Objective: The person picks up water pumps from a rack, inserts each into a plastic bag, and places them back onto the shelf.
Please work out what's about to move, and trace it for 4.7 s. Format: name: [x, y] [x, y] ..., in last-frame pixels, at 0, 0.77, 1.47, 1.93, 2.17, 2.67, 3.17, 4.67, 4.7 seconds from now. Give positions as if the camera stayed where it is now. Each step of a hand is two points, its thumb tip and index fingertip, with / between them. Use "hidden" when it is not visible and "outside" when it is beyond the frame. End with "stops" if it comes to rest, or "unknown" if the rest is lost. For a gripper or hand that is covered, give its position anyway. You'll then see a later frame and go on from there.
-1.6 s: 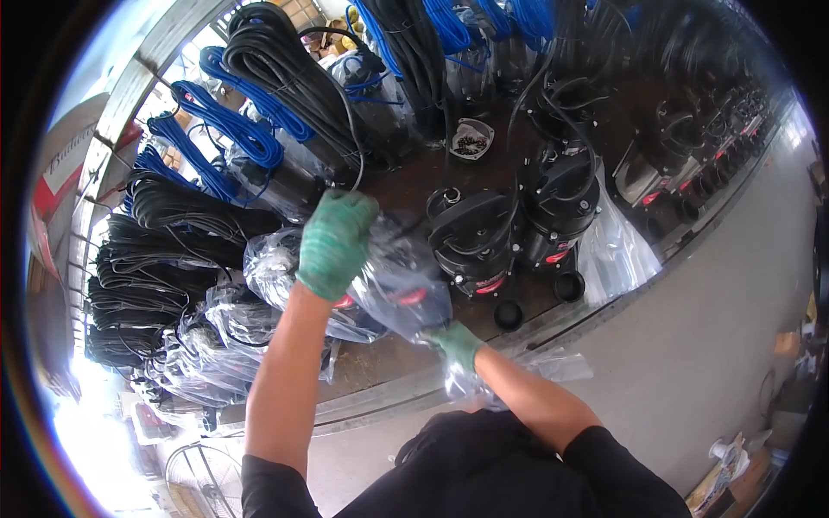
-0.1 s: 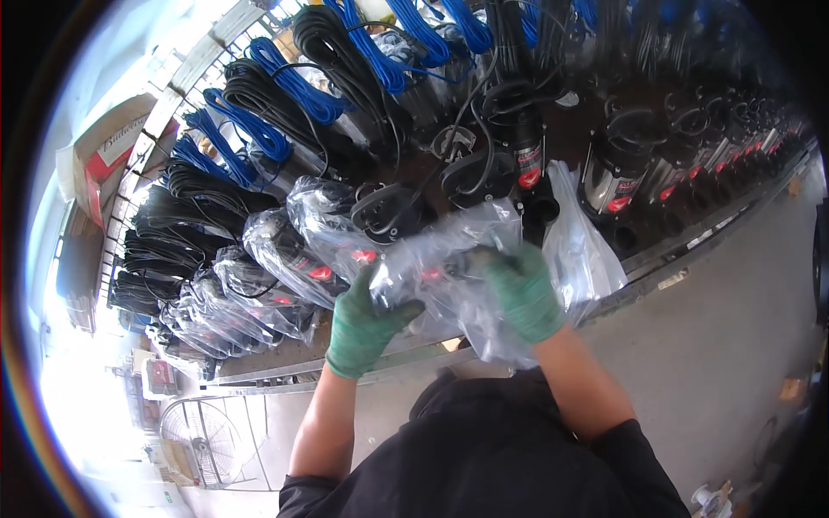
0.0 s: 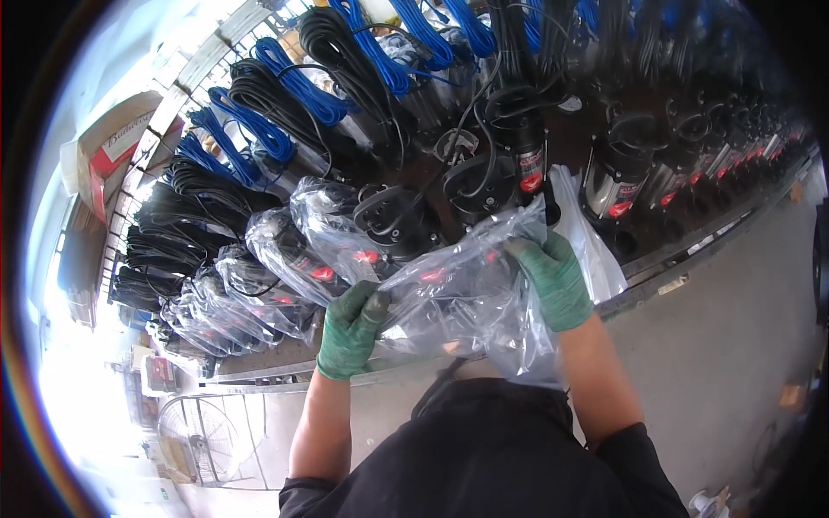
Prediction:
black water pump with red label: [399, 231] [399, 231] [399, 231] [399, 231] [399, 231] [399, 231] [384, 267] [390, 296] [388, 298]
clear plastic bag: [456, 291] [511, 287] [502, 299] [508, 349] [497, 369] [467, 366] [485, 370] [463, 378] [459, 378]
left hand: [393, 300]/[388, 281] [452, 295]/[448, 295] [419, 310]/[421, 282] [440, 349]/[444, 341] [438, 366]/[444, 354] [396, 359]/[403, 371] [445, 341]/[440, 349] [428, 352]/[434, 349] [424, 351]/[431, 347]
right hand: [509, 238]/[498, 241] [525, 241]/[534, 217] [572, 287]/[556, 284] [578, 319]/[572, 315] [517, 351]/[512, 357] [419, 272]/[383, 245] [380, 279]/[376, 248] [387, 288]/[359, 257] [385, 288]/[357, 257]

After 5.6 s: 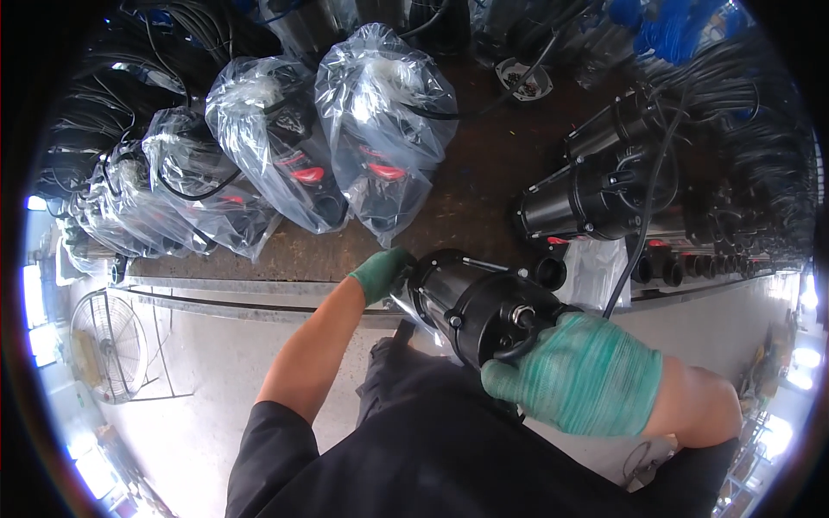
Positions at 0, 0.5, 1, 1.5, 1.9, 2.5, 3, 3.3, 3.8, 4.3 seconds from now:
black water pump with red label: [477, 308] [487, 318] [487, 319] [498, 259] [487, 237] [482, 228] [482, 228] [482, 228] [488, 231] [483, 213]
clear plastic bag: [417, 311] [419, 314] [448, 246] [503, 279] [498, 239] [489, 237] [501, 226] [473, 264] [509, 235] [525, 219]
left hand: [408, 262]/[416, 262] [416, 258]/[403, 260] [446, 208]/[433, 219] [604, 69]/[568, 84] outside/[437, 0] [429, 71]/[438, 49] [446, 165]/[438, 73] [497, 182]/[522, 137] [539, 200]/[545, 157] [510, 131]/[501, 131]
right hand: [529, 388]/[506, 376] [532, 387]/[513, 384] [533, 410]/[508, 405] [510, 266]/[507, 226] [487, 191]/[492, 168] [488, 142]/[506, 136] [576, 178]/[570, 162] [522, 109]/[493, 95] [547, 256]/[569, 229] [565, 237]/[561, 212]

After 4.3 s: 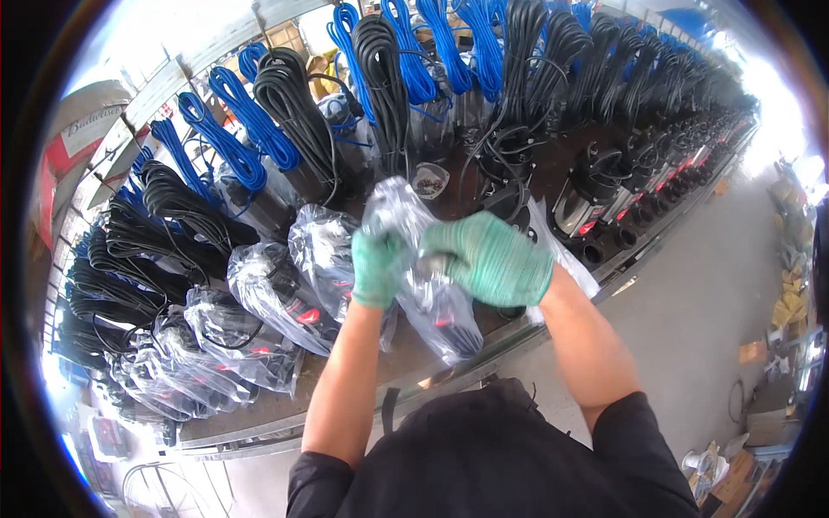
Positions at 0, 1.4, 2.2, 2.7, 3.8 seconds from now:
black water pump with red label: [430, 291] [436, 307] [439, 305] [416, 290] [413, 248]
clear plastic bag: [425, 275] [440, 308] [442, 303] [429, 283] [413, 247]
stack of clear plastic bags: [563, 259] [563, 259] [563, 259] [563, 259] [549, 270]
left hand: [401, 231]/[398, 234] [424, 260]/[438, 247] [425, 257]/[427, 240] [408, 233]/[416, 220] [417, 192]/[405, 180]
right hand: [428, 268]/[421, 258] [451, 284]/[428, 255] [467, 283]/[463, 277] [443, 360]/[438, 355] [560, 271]/[557, 266]

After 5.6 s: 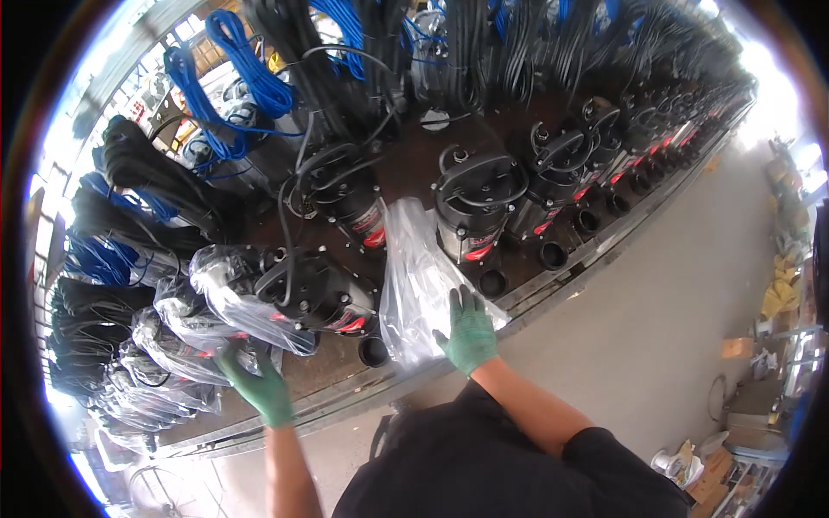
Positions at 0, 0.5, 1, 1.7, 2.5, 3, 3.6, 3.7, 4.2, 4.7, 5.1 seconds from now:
stack of clear plastic bags: [425, 287] [407, 282] [412, 304] [660, 209] [602, 176] [611, 159] [603, 175] [596, 177] [614, 184] [624, 183] [617, 192]
black water pump with red label: [598, 149] [598, 149] [598, 149] [598, 149] [608, 121] [604, 102] stops
left hand: [260, 343]/[242, 326] [436, 299]/[407, 297] [424, 358]/[416, 331] [600, 258]/[607, 234] [614, 123]/[611, 99] [605, 127]/[603, 110] [609, 127]/[600, 118] [610, 126]/[601, 118] [613, 124]/[603, 117] stops
right hand: [437, 334]/[458, 291] [412, 334]/[419, 309] [479, 354]/[489, 301] [624, 253]/[637, 230] [582, 189]/[585, 190] [597, 173]/[601, 158] [586, 157]/[586, 150] [582, 158]/[580, 152] [607, 179]/[607, 162] [618, 173]/[613, 168] [622, 196]/[615, 193]

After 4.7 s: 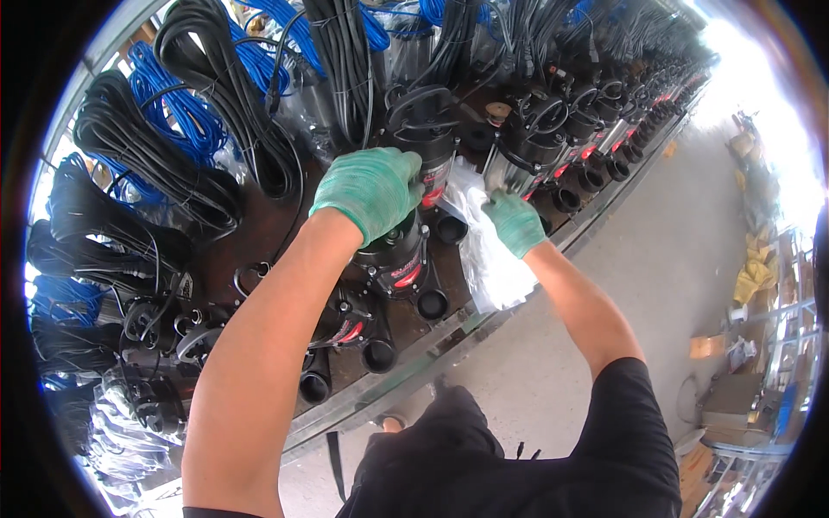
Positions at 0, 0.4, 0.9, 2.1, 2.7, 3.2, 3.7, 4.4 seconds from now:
stack of clear plastic bags: [490, 243] [493, 246] [522, 268] [522, 268] [522, 268] [519, 259] [480, 214] [483, 256]
clear plastic bag: hidden hidden hidden [501, 210] [453, 286] [446, 314] [388, 358] [398, 404]
left hand: [419, 185]/[410, 176] [425, 183]/[411, 175] [422, 181]/[409, 173] [421, 182]/[409, 174] [412, 278]/[415, 282] [389, 302]/[386, 301] [252, 382]/[242, 362] [351, 390]/[338, 377]
right hand: [496, 217]/[490, 211] [511, 241]/[502, 238] [512, 193]/[497, 183] [527, 180]/[517, 163] [466, 341]/[443, 331] [475, 287]/[474, 246] [478, 248]/[474, 225] [346, 432]/[349, 398]

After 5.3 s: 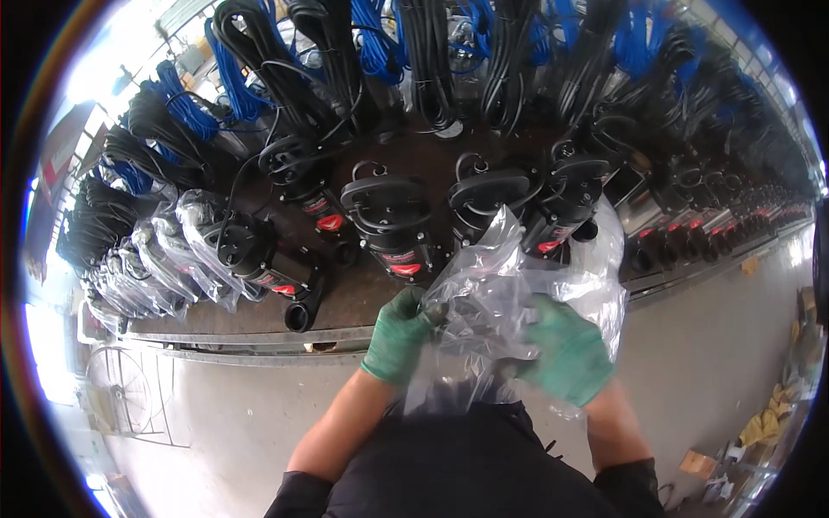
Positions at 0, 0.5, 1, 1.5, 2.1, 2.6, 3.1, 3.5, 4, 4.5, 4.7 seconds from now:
black water pump with red label: [266, 262] [266, 262] [266, 262] [266, 262] [267, 258] [261, 296] [293, 253] [269, 285] [290, 257] [280, 269] [265, 288]
clear plastic bag: [499, 324] [483, 345] [417, 373] [376, 367] [417, 340] [423, 333] [430, 322] [399, 333] [381, 309] [392, 311] [363, 328]
left hand: [443, 308]/[441, 302] [413, 317]/[412, 306] [302, 367]/[311, 379] [302, 368]/[312, 365] [346, 354]/[349, 350] [340, 374]/[342, 372] [333, 316]/[335, 316] [318, 310]/[322, 305] [318, 340]/[299, 311] [329, 339]/[323, 318] [298, 342]/[296, 320]
right hand: [521, 339]/[530, 318] [475, 310]/[480, 313] [431, 355]/[421, 344] [374, 319]/[384, 308] [249, 238]/[236, 208] [243, 275]/[229, 268] [256, 184]/[251, 175] [249, 243]/[235, 234] [255, 187]/[254, 175] [247, 198]/[246, 187] [240, 236]/[233, 228]

